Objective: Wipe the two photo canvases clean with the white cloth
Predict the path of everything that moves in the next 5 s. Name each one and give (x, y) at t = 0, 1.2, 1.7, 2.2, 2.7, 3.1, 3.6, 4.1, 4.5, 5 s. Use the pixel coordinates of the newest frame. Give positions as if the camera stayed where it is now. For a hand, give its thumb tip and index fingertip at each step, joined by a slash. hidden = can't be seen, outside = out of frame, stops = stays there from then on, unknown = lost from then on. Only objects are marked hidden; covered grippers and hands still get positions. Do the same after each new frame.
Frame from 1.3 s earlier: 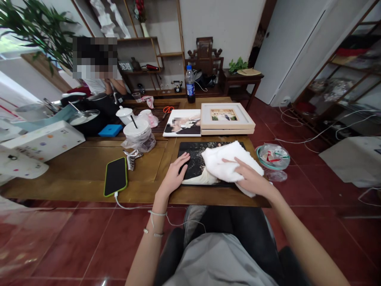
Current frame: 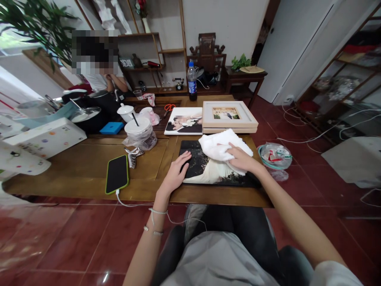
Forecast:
white cloth: (225, 149) (220, 144) (223, 165) (219, 160) (216, 153) (223, 180) (231, 148) (211, 180) (227, 175) (232, 153)
right hand: (231, 161)/(221, 160) (225, 158)/(216, 157) (231, 188)/(212, 183) (229, 175)/(215, 174) (216, 171)/(204, 165) (230, 208)/(211, 202) (226, 160)/(218, 153) (200, 202)/(196, 204) (236, 199)/(216, 190) (228, 162)/(217, 156)

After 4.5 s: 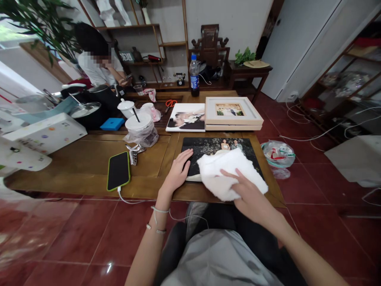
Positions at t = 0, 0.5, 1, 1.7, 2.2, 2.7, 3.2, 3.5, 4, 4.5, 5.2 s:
white cloth: (231, 174) (236, 151) (218, 144) (242, 151) (223, 156) (257, 158) (213, 170) (225, 169) (265, 164) (236, 178) (245, 143)
right hand: (241, 199)/(219, 188) (233, 160)/(221, 154) (216, 152)/(206, 148) (233, 161)/(226, 154) (221, 173)/(210, 166) (246, 169)/(239, 161) (201, 187)/(194, 185) (223, 192)/(210, 186) (259, 178)/(250, 173) (241, 206)/(223, 201) (251, 149)/(244, 151)

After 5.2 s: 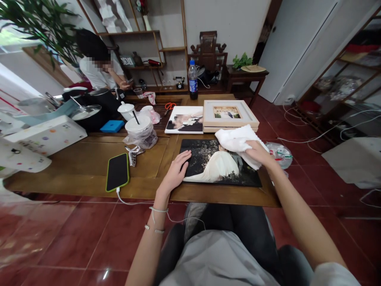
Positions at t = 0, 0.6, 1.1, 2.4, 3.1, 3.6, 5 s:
white cloth: (241, 144) (247, 177) (234, 153) (226, 160) (224, 161) (223, 174) (238, 163)
right hand: (247, 150)/(240, 152) (258, 199)/(244, 199) (240, 162)/(233, 164) (229, 176)/(216, 173) (225, 182)/(211, 177) (228, 199)/(208, 193) (235, 182)/(224, 177)

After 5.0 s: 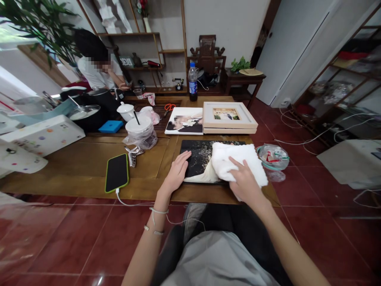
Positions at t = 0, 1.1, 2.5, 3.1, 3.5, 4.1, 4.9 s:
white cloth: (238, 164) (211, 149) (250, 179) (240, 145) (239, 172) (232, 149) (231, 178)
right hand: (235, 182)/(224, 178) (202, 152)/(192, 147) (263, 194)/(254, 193) (243, 152)/(237, 152) (250, 190)/(239, 190) (236, 156)/(231, 157) (244, 202)/(223, 195)

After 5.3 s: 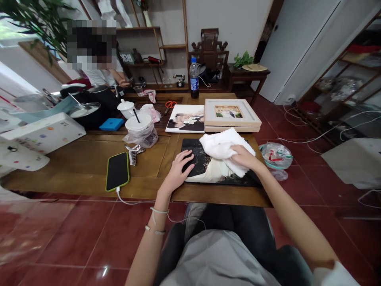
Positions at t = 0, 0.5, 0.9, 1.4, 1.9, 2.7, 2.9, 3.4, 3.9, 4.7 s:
white cloth: (227, 148) (225, 157) (227, 177) (225, 144) (225, 173) (218, 149) (212, 169) (232, 160) (210, 144) (232, 177)
left hand: (193, 165)/(197, 156) (193, 165)/(197, 156) (193, 165)/(196, 156) (193, 164)/(197, 156) (190, 162)/(196, 156) (186, 159)/(189, 148) (185, 158)/(188, 149) (191, 162)/(196, 157) stops
right hand: (232, 157)/(224, 158) (230, 172)/(218, 171) (239, 201)/(215, 190) (225, 153)/(214, 152) (230, 198)/(212, 193) (217, 164)/(206, 159) (216, 192)/(201, 192) (237, 173)/(226, 173) (210, 151)/(200, 151) (242, 202)/(224, 198)

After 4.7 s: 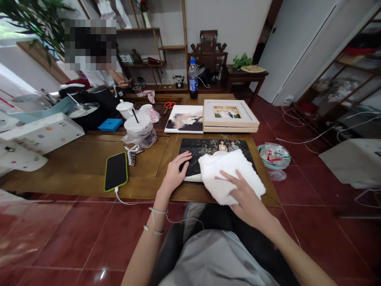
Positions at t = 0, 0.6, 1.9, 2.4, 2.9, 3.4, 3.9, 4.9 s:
white cloth: (230, 176) (239, 143) (226, 163) (222, 153) (219, 153) (219, 154) (217, 149) (217, 154)
left hand: (189, 162)/(195, 158) (189, 162)/(195, 158) (189, 162)/(194, 158) (188, 162)/(194, 158) (188, 162)/(194, 158) (188, 162)/(194, 158) (188, 162)/(194, 158) (187, 161)/(189, 149)
right hand: (240, 201)/(222, 197) (242, 152)/(234, 151) (229, 184)/(214, 179) (224, 167)/(212, 164) (221, 172)/(207, 166) (218, 176)/(206, 170) (213, 164)/(203, 157) (208, 169)/(200, 162)

